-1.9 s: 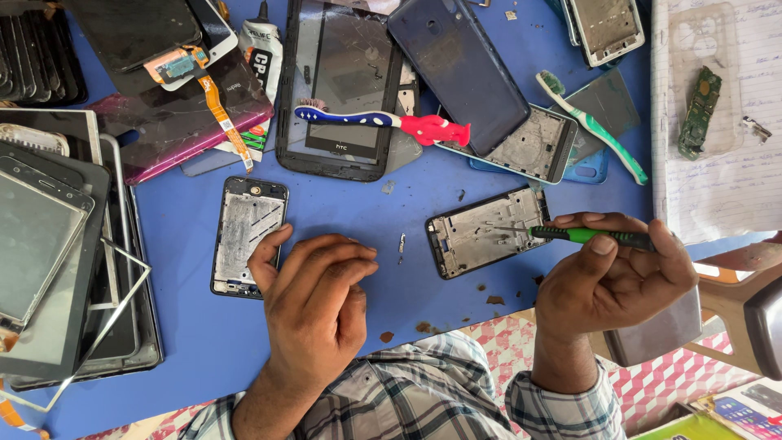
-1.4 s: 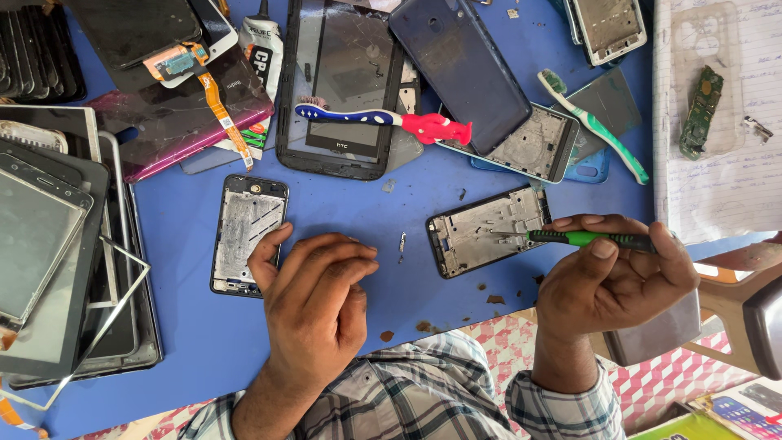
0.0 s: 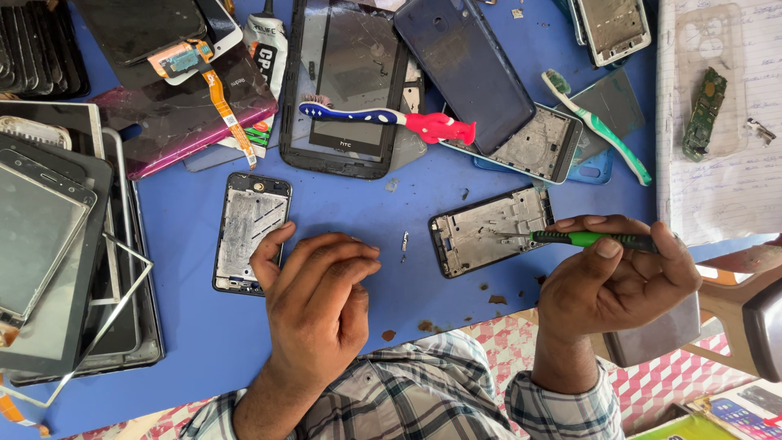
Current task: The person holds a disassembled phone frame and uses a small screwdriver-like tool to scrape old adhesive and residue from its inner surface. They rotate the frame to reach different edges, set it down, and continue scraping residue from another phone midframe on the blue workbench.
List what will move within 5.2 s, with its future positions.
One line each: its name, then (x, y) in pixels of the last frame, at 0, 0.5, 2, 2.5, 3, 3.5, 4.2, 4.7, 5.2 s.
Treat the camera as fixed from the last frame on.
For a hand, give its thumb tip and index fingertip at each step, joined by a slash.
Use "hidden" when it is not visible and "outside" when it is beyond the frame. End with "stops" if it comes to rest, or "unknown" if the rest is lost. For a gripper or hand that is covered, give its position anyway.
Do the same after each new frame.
green and black screwdriver: (585, 238) (590, 238) (604, 244) (510, 264) (465, 267) (460, 273) (495, 290) (478, 292) (450, 289)
left hand: (350, 274)/(371, 270) (350, 275)/(371, 269) (341, 305)/(325, 292) (291, 312)/(274, 292) (331, 340)/(317, 319) (334, 343)/(322, 325) (334, 290)/(330, 270) (338, 289)/(333, 289) (309, 315)/(315, 299)
right hand: (617, 240)/(657, 235) (626, 243)/(665, 237) (640, 246)/(677, 238) (542, 265)/(580, 260) (498, 277)/(525, 273) (497, 278)/(520, 274) (550, 285)/(550, 261) (526, 289)/(535, 265) (484, 306)/(510, 284)

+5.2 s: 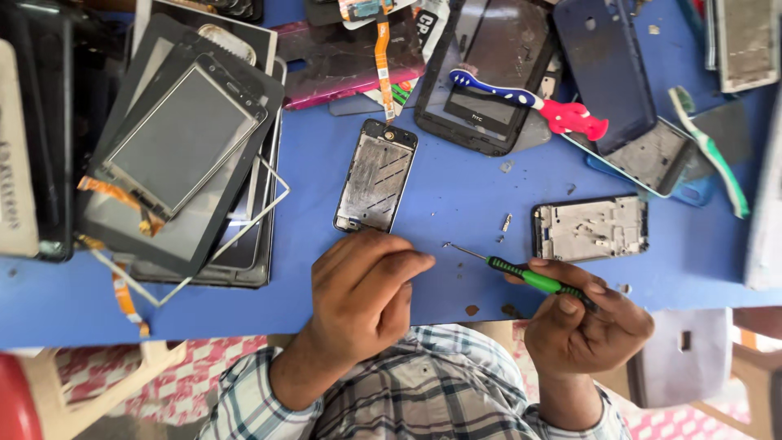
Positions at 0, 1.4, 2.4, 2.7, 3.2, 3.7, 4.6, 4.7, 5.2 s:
green and black screwdriver: (536, 280) (556, 277) (581, 302) (525, 261) (489, 259) (507, 282) (649, 273) (648, 273) (669, 284)
tiny metal fragment: (446, 244) (446, 244) (446, 244) (446, 244) (445, 256) (470, 286) (626, 246) (626, 246) hidden
left hand: (407, 273)/(422, 257) (415, 299)/(433, 289) (411, 292)/(426, 275) stops
right hand: (573, 302)/(602, 285) (595, 298)/(621, 284) (627, 304)/(638, 267) (511, 284)/(497, 258) (455, 267)/(462, 253) (474, 294)/(481, 285) (617, 252)/(627, 248) (620, 253)/(626, 246) (664, 266)/(660, 248)

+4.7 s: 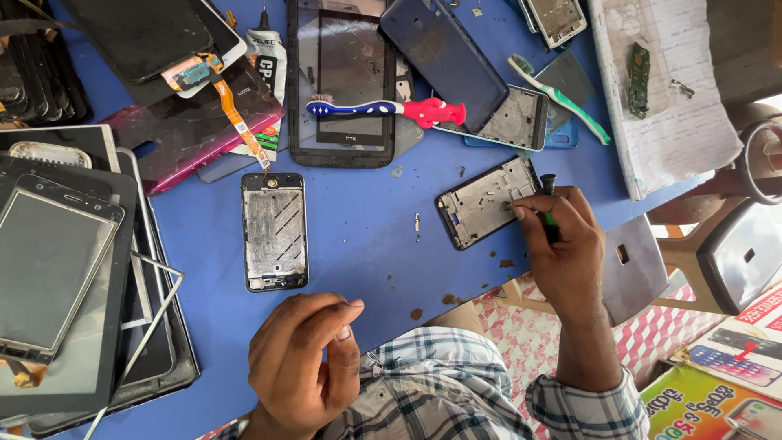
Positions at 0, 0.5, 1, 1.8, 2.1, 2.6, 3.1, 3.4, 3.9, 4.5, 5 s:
green and black screwdriver: (549, 218) (564, 223) (463, 210) (457, 194) (474, 236) (427, 281) (425, 279) (431, 269) (490, 235) (460, 263) (447, 255)
small metal strip component: (417, 224) (417, 224) (417, 224) (425, 215) (434, 250) (396, 302) (393, 299) (380, 306) (376, 300) (362, 288) (354, 270)
left hand: (347, 321)/(348, 302) (348, 319)/(352, 301) (349, 316)/(352, 299) (357, 322)/(363, 302) (361, 317)/(366, 299) (407, 325)/(383, 289) (400, 314)/(383, 289) (396, 309)/(377, 287) (394, 304)/(374, 282) (378, 293)/(359, 267) (362, 278)/(347, 250)
right hand: (522, 209)/(524, 202) (555, 209)/(547, 195) (445, 229)/(429, 212) (437, 223)/(437, 210) (444, 251)/(448, 243) (425, 302)/(419, 293) (420, 299)/(413, 291) (424, 284)/(409, 269) (471, 256)/(524, 183) (455, 271)/(473, 258) (455, 265)/(466, 244)

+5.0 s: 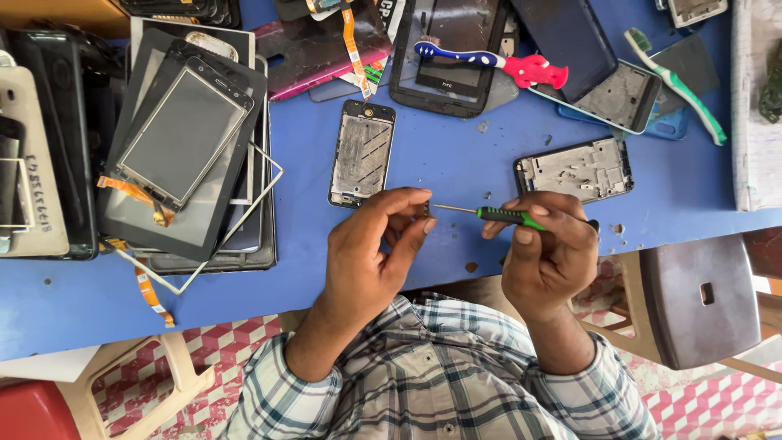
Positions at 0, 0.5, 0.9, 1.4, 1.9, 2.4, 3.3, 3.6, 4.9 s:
green and black screwdriver: (519, 218) (527, 221) (531, 226) (528, 222) (525, 221) (528, 226) (520, 225) (522, 222) (535, 225)
small metal strip component: (426, 209) (437, 215) (438, 218) (436, 214) (436, 215) (440, 219) hidden hidden (431, 207)
left hand: (430, 224)/(423, 192) (439, 228)/(430, 200) (443, 231)/(430, 203) (440, 227)/(429, 199) (441, 228)/(429, 201) (445, 232)/(435, 207) (447, 237)/(443, 207) (442, 232)/(434, 202) (425, 216)/(419, 200)
right hand: (525, 230)/(542, 210) (529, 231)/(545, 213) (536, 232)/(553, 219) (536, 230)/(549, 215) (535, 227)/(543, 215) (530, 228)/(536, 222) (515, 216)/(517, 218) (518, 213)/(519, 215) (534, 217)/(534, 219)

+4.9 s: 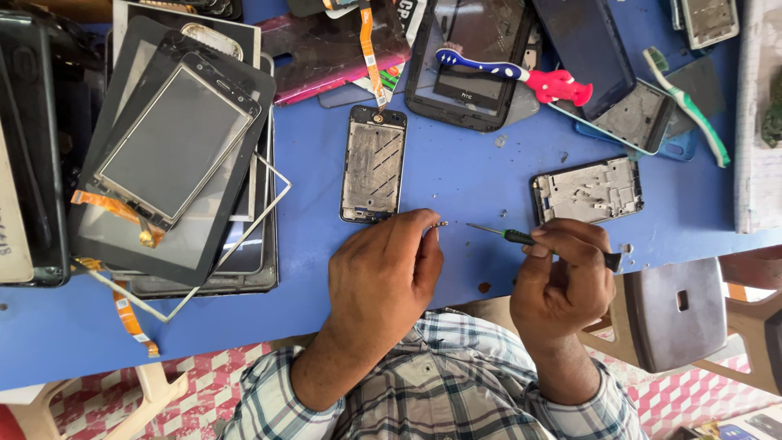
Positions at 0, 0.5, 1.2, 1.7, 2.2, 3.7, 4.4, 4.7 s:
green and black screwdriver: (546, 244) (540, 246) (547, 248) (557, 252) (589, 257) (581, 259) (579, 254) (577, 251)
left hand: (434, 232)/(430, 217) (436, 238)/(434, 221) (438, 246)/(437, 227) (440, 249)/(439, 226) (465, 269)/(460, 244) (500, 276)/(499, 234) (497, 264)/(488, 220) (497, 263)/(488, 224)
right hand: (545, 236)/(545, 238) (536, 239)/(541, 240) (547, 245)/(552, 245) (559, 249)/(563, 249) (601, 252)/(602, 254) (593, 253)/(594, 254) (585, 250)/(591, 247) (584, 249)/(591, 245)

